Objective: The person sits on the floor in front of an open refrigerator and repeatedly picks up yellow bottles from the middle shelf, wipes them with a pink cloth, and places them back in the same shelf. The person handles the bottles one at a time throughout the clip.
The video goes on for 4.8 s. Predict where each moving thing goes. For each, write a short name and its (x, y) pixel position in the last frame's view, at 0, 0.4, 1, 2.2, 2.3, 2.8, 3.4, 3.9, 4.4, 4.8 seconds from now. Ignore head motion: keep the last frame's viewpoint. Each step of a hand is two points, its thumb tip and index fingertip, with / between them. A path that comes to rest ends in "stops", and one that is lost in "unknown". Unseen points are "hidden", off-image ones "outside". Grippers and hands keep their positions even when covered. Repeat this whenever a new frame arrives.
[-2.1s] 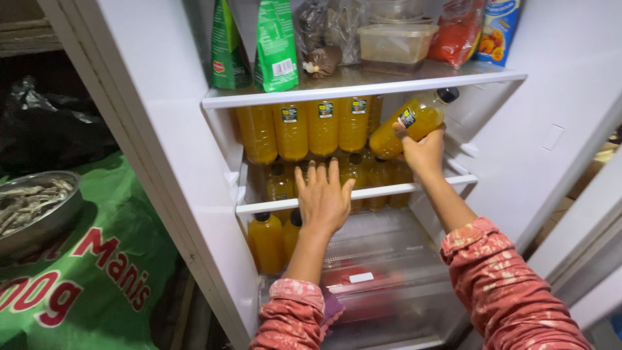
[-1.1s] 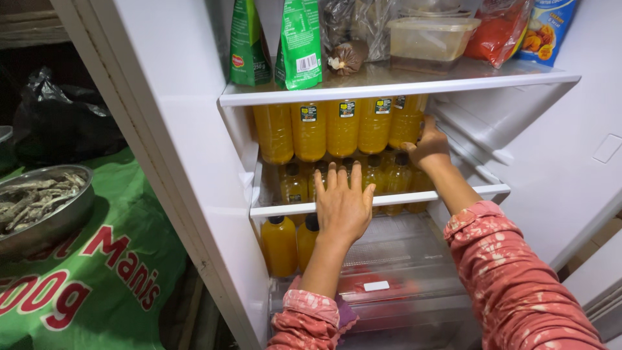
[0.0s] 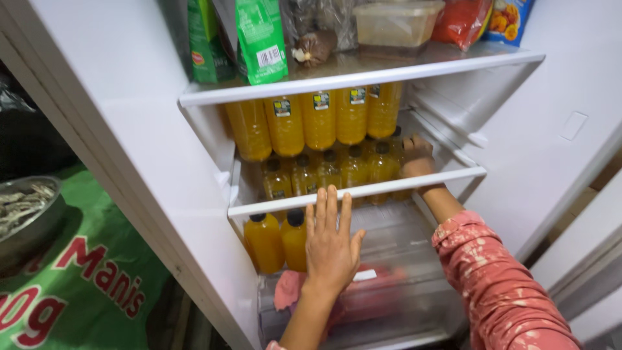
yellow juice bottle with black cap: (405, 175) (408, 174) (431, 272) (446, 118) (443, 110) (419, 107) (414, 105) (409, 108) (415, 99) (415, 99)
left hand: (363, 233)/(346, 194) (362, 232)/(347, 193) (414, 299)/(386, 223) (395, 183)/(369, 137) (390, 184)/(365, 142) (388, 184)/(366, 150) (390, 184)/(368, 155) (393, 186)/(372, 157) (396, 184)/(376, 156) (399, 179)/(375, 149)
right hand: (401, 165)/(405, 139) (403, 166)/(408, 148) (441, 238)/(433, 220) (441, 129)/(479, 98) (437, 120)/(479, 82) (413, 93)/(436, 65) (414, 110)/(437, 78) (403, 116)/(407, 90) (423, 134)/(419, 117) (403, 198)/(402, 189)

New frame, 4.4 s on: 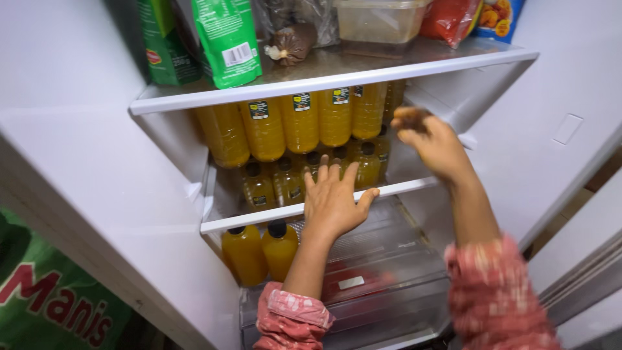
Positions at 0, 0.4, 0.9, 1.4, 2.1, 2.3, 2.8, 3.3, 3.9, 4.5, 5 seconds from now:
yellow juice bottle with black cap: (366, 166) (366, 166) (366, 175) (397, 292) (418, 240) (432, 211) (445, 133) (402, 109) (401, 108) (397, 103) (397, 103)
left hand: (376, 192)/(354, 161) (379, 187)/(353, 155) (373, 184)/(347, 152) (403, 306)/(383, 222) (455, 270)/(384, 190) (471, 256)/(407, 167) (363, 182)/(336, 150) (352, 180)/(329, 155) stops
right hand: (404, 136)/(399, 118) (385, 201)/(383, 191) (360, 170)/(373, 155) (424, 263)/(411, 234) (455, 343)/(441, 232) (410, 268)/(436, 203) (424, 141)/(465, 116) (390, 102)/(410, 67) (396, 127)/(426, 84) (406, 158)/(412, 154) (337, 181)/(338, 158)

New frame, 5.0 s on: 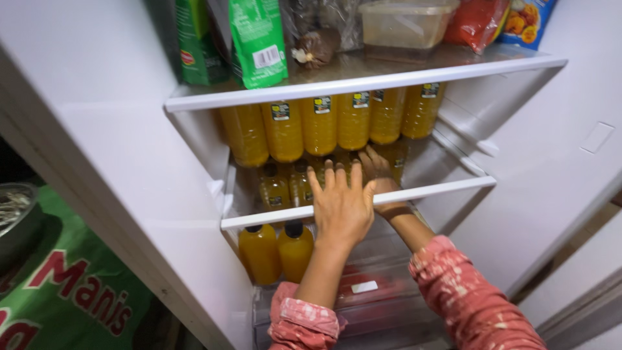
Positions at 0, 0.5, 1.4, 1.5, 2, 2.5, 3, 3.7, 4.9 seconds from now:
yellow juice bottle with black cap: (363, 175) (367, 190) (372, 230) (373, 212) (281, 151) (237, 149) (232, 141) (236, 147) (236, 147)
left hand: (374, 183)/(355, 162) (381, 192)/(359, 162) (379, 273)/(328, 202) (368, 266)/(315, 186) (291, 215)/(243, 171) (292, 214)/(228, 179) (289, 216)/(234, 178) (307, 247)/(270, 211) (297, 262)/(278, 218)
right hand: (356, 184)/(358, 162) (364, 199)/(374, 187) (354, 284)/(376, 206) (350, 237)/(368, 190) (265, 153)/(283, 136) (239, 161)/(257, 105) (256, 172)/(269, 152) (349, 231)/(339, 226) (305, 187)/(306, 167)

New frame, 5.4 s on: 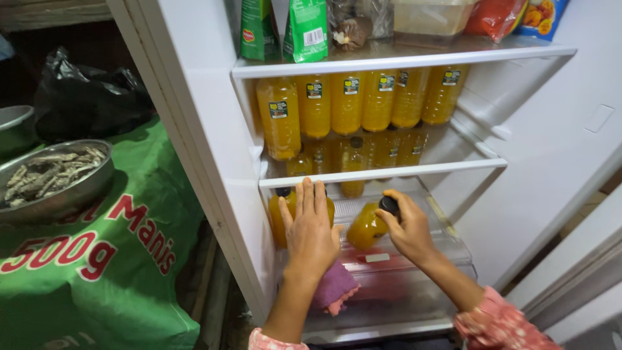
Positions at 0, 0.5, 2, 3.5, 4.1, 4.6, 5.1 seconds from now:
yellow juice bottle with black cap: (370, 224) (401, 147) (316, 108) (318, 114) stops
yellow juice bottle with black cap: (388, 152) (388, 152) (388, 152) (384, 156) (406, 212) (435, 212) (413, 108)
left hand: (341, 229)/(318, 182) (363, 186)/(361, 136) (324, 150)/(297, 117) (384, 224)/(367, 205) (403, 241)/(373, 208) (423, 245)/(402, 200) (395, 146)/(372, 106)
right hand: (380, 211)/(387, 195) (442, 140)/(467, 106) (321, 128)/(337, 110) (393, 156)/(397, 148) (417, 201)/(427, 187) (484, 216)/(510, 178) (402, 123)/(411, 112)

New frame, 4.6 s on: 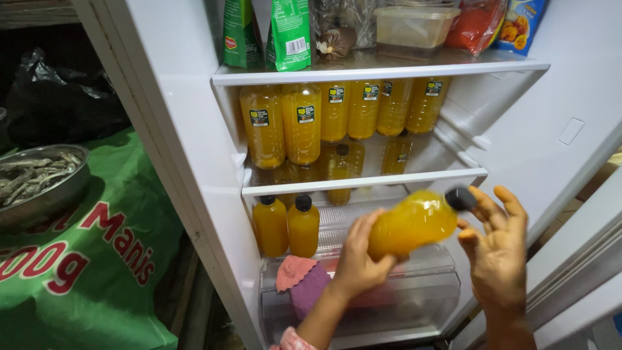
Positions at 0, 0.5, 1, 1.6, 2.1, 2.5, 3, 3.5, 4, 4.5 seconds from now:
yellow juice bottle with black cap: (416, 224) (395, 118) (347, 117) (347, 116) (344, 110) (341, 120) stops
yellow juice bottle with black cap: (271, 227) (271, 227) (271, 227) (271, 227) (271, 227) (271, 227) (272, 220) (327, 197) (398, 185) (399, 186)
yellow juice bottle with black cap: (303, 227) (303, 227) (303, 227) (303, 227) (303, 227) (303, 227) (304, 223) (356, 213) (424, 195) (414, 198)
left hand: (403, 257)/(383, 211) (377, 157)/(354, 116) (345, 149)/(321, 127) (341, 153)/(318, 125) (340, 146)/(329, 120) (337, 245)/(341, 228) (289, 235)/(256, 227) (330, 218)/(311, 197) (407, 200)/(391, 184) (400, 214)/(385, 196)
right hand: (461, 229)/(487, 190) (384, 134)/(393, 122) (343, 133)/(350, 127) (342, 149)/(354, 131) (343, 146)/(367, 120) (350, 209)/(347, 193) (300, 248)/(311, 217) (349, 230)/(361, 211) (410, 211)/(436, 200) (415, 226)/(440, 213)

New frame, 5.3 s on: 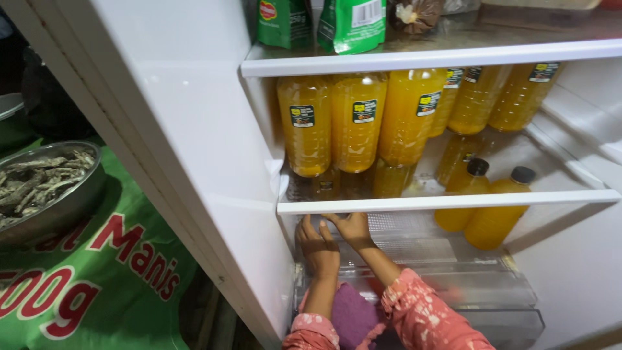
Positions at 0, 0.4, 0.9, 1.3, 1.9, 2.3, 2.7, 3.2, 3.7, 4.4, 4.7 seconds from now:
yellow juice bottle with black cap: (327, 186) (326, 188) (370, 223) (448, 267) (545, 140) (502, 119) (475, 118) (475, 116) stops
left hand: (323, 223)/(308, 214) (323, 222)/(308, 213) (328, 222)/(313, 213) (358, 236)/(361, 227) (475, 182)/(473, 143) (468, 177)/(453, 142) (464, 176)/(446, 151) (461, 183)/(447, 149) (454, 194)/(458, 166) (380, 257)/(365, 240) (356, 230)/(341, 216)
right hand: (327, 215)/(338, 207) (329, 205)/(330, 203) (358, 239)/(374, 218) (422, 283)/(432, 267) (495, 160)/(521, 138) (474, 141)/(499, 129) (459, 138)/(498, 106) (460, 155)/(497, 117) (473, 164)/(503, 133) (385, 239)/(401, 215) (349, 216)/(358, 200)

